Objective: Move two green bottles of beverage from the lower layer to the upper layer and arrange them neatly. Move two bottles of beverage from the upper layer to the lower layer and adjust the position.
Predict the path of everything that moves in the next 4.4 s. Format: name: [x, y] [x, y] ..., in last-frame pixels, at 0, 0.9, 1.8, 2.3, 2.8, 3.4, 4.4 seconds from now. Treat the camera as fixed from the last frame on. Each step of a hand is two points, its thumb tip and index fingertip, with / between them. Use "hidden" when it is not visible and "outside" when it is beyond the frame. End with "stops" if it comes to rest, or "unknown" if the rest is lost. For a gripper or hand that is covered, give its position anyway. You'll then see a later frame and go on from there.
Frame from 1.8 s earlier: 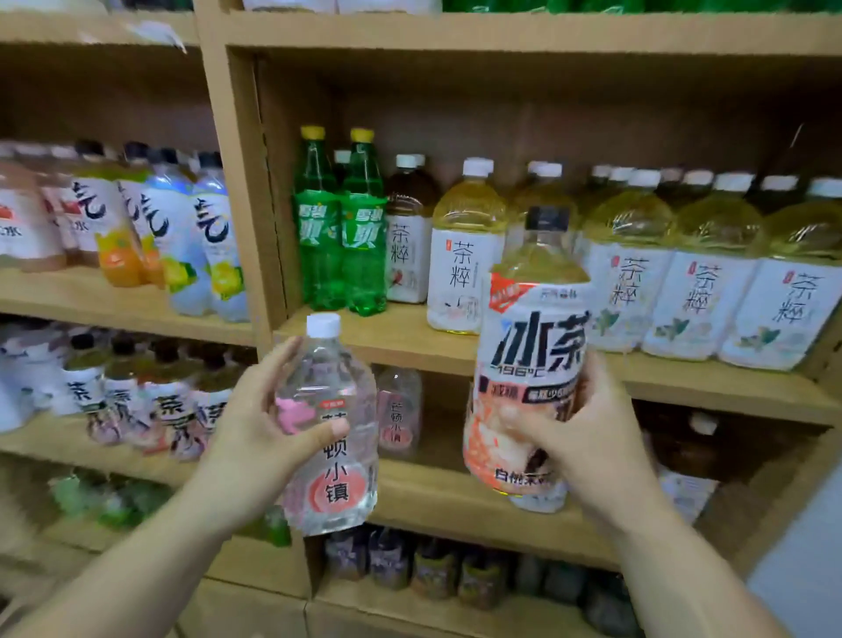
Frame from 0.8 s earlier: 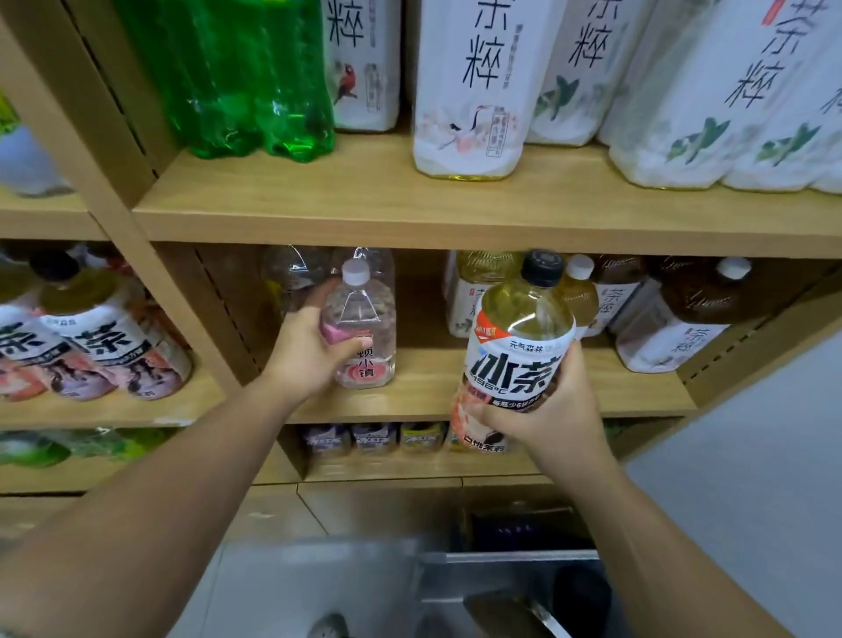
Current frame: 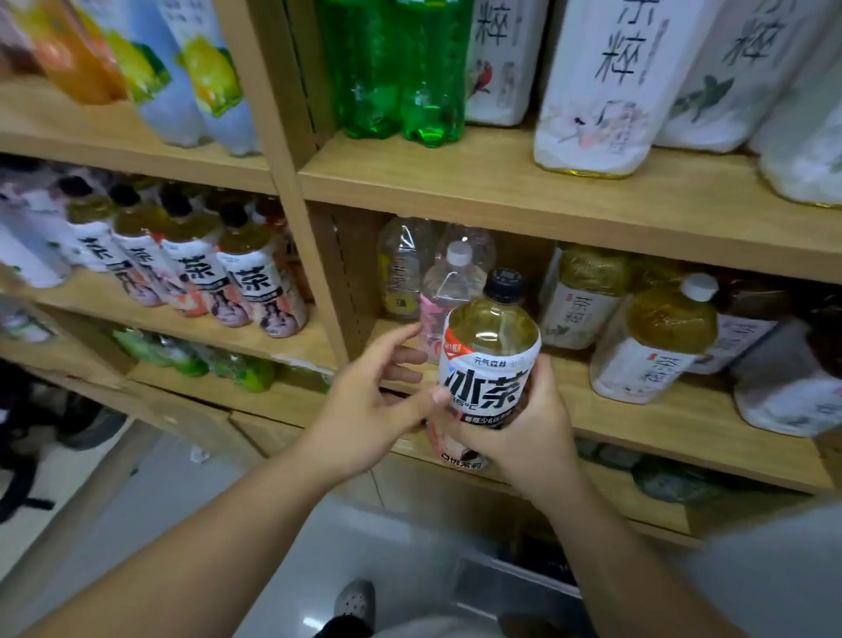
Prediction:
iced tea bottle with black cap: [484, 371] [256, 310] [301, 300] [303, 296] [321, 283] [304, 285] [304, 285]
left hand: [448, 394]/[421, 323] [237, 327]/[241, 256] [243, 308]/[244, 239] [254, 323]/[248, 246] [249, 320]/[247, 248] [212, 300]/[218, 249] outside
right hand: [440, 427]/[499, 353] [226, 356]/[271, 298] [274, 331]/[330, 299] [282, 327]/[318, 321] [301, 306]/[343, 307] [269, 284]/[286, 284] outside

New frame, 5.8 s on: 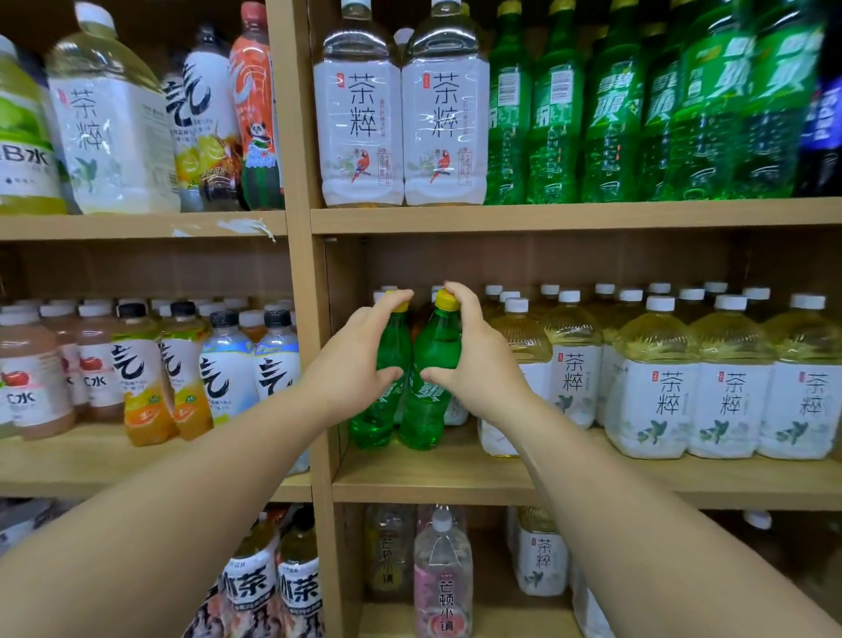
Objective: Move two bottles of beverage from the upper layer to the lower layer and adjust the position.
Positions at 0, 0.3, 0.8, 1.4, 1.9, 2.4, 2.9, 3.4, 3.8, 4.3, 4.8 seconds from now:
green Sprite bottle: [383, 375] [375, 381] [355, 340] [561, 71] [589, 66] [587, 93] [589, 94] stops
green Sprite bottle: [432, 372] [433, 378] [483, 342] [705, 89] [677, 59] [650, 91] stops
left hand: [403, 372]/[409, 289] [392, 365]/[381, 275] [392, 312]/[377, 165] outside outside [611, 84]/outside [596, 154]/[564, 36] [592, 153]/[559, 66] [503, 131]/[500, 35] [369, 159]/[332, 87] [404, 122]/[330, 17]
right hand: [419, 370]/[447, 282] [418, 372]/[448, 279] [465, 304]/[514, 143] [716, 15]/outside outside [642, 85]/outside [639, 144]/[694, 58] [635, 148]/[684, 87] [630, 125]/[666, 78] [433, 116]/[488, 56] [429, 131]/[490, 79]

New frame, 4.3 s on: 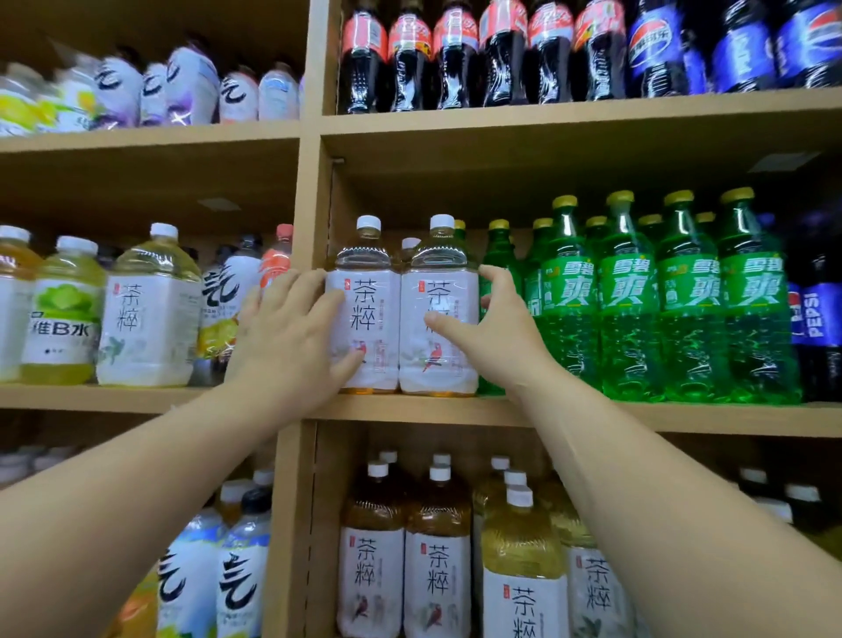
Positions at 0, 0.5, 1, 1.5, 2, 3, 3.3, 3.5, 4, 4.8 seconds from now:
brown tea bottle with red bird label: [363, 310] [362, 311] [369, 304] [378, 296] [335, 322] [373, 628] [364, 612] [364, 609] [359, 603] [361, 578]
brown tea bottle with red bird label: [439, 310] [439, 311] [448, 310] [456, 308] [460, 305] [528, 612] outside outside [455, 633] [431, 589]
left hand: [364, 349]/[338, 288] [399, 317]/[345, 235] [412, 315]/[353, 211] [403, 303]/[383, 206] [363, 326]/[320, 202] [404, 620]/[381, 513] [383, 612]/[353, 511] [368, 625]/[365, 538] outside/[338, 543] outside/[346, 525]
right hand: [425, 316]/[476, 265] [422, 324]/[481, 279] [437, 325]/[479, 281] [440, 309]/[474, 286] [448, 308]/[485, 278] [528, 623]/[579, 519] outside/[531, 583] outside/[520, 592] outside/[507, 587] outside/[441, 541]

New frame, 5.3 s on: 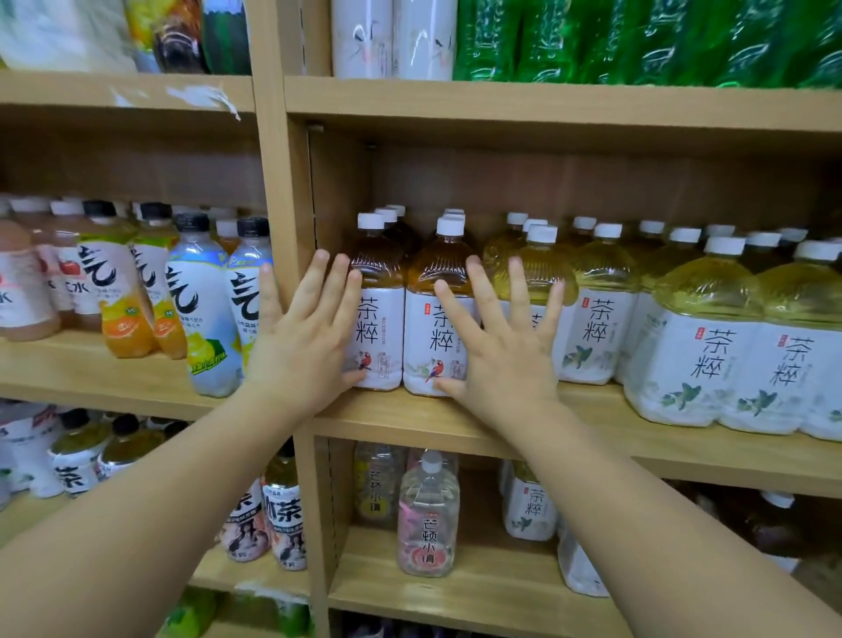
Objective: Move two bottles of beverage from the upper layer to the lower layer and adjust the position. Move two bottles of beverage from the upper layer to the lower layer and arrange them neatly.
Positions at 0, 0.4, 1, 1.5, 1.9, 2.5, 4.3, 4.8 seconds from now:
yellow tea bottle with green bird label: outside outside outside outside outside outside [272, 228] [693, 344]
yellow tea bottle with green bird label: outside outside outside outside outside outside [82, 205] [459, 310]
left hand: [368, 363]/[350, 264] [285, 302]/[260, 215] outside outside outside outside [18, 241]/[107, 205] [478, 369]/[445, 309]
right hand: [426, 376]/[444, 274] [364, 295]/[381, 223] outside outside outside outside [155, 283]/[319, 155] [692, 388]/[792, 308]

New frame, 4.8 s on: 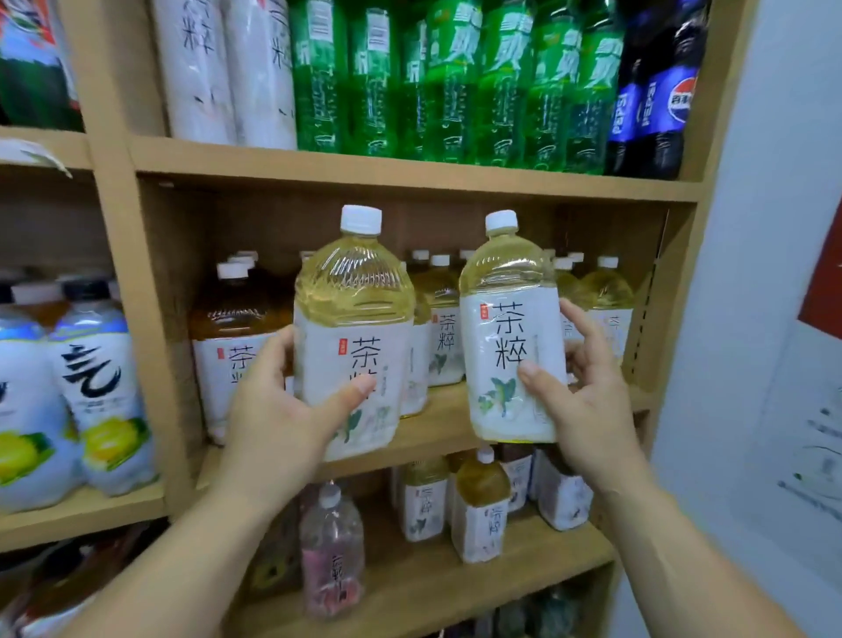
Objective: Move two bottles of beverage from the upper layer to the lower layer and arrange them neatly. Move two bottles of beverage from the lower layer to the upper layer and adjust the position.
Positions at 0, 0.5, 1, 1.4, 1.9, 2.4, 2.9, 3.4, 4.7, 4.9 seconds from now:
yellow tea bottle with green bird label: [513, 334] [472, 340] [467, 343] [458, 334] [445, 337] stops
yellow tea bottle with green bird label: [353, 339] [361, 374] [352, 370] [351, 369] [400, 399] [449, 561] [425, 539] [429, 517] stops
left hand: [377, 385]/[340, 340] [371, 404]/[348, 368] [365, 412]/[334, 371] [364, 407]/[329, 365] [427, 437]/[361, 391] [465, 600]/[423, 541] [437, 572]/[398, 535] [437, 549]/[418, 535] [199, 602]/[185, 546] outside
right hand: [519, 364]/[557, 302] [472, 366]/[498, 317] [472, 383]/[502, 334] [463, 386]/[470, 331] [481, 425]/[471, 381] [475, 573]/[468, 518] [497, 521]/[520, 484] [478, 518]/[498, 498] [251, 536]/[268, 498] [51, 572]/[83, 518]

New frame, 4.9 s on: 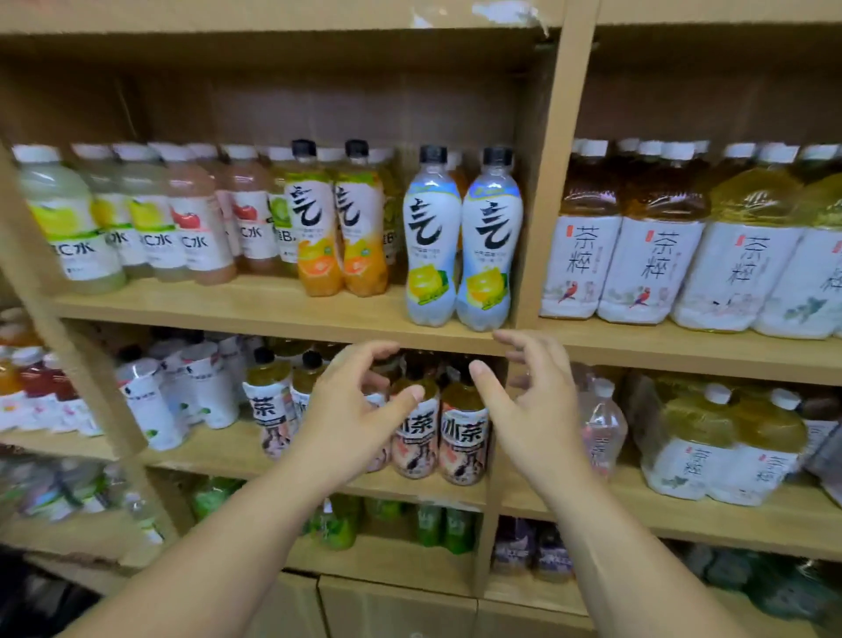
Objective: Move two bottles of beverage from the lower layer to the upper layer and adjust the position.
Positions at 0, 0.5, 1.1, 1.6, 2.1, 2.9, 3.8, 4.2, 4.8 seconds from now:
pale blue lemon sparkling water bottle: [432, 239] [432, 239] [432, 239] [418, 246] [380, 238] outside outside outside outside
pale blue lemon sparkling water bottle: [489, 242] [489, 242] [489, 242] [470, 234] [450, 246] outside outside outside outside
left hand: [418, 384]/[402, 344] [285, 243]/[261, 191] [431, 247]/[400, 181] [425, 261]/[417, 218] [391, 251]/[380, 193] outside outside outside outside
right hand: [477, 365]/[490, 336] [356, 214]/[381, 188] [467, 195]/[483, 150] [457, 239]/[506, 167] [433, 262]/[485, 205] outside outside outside outside

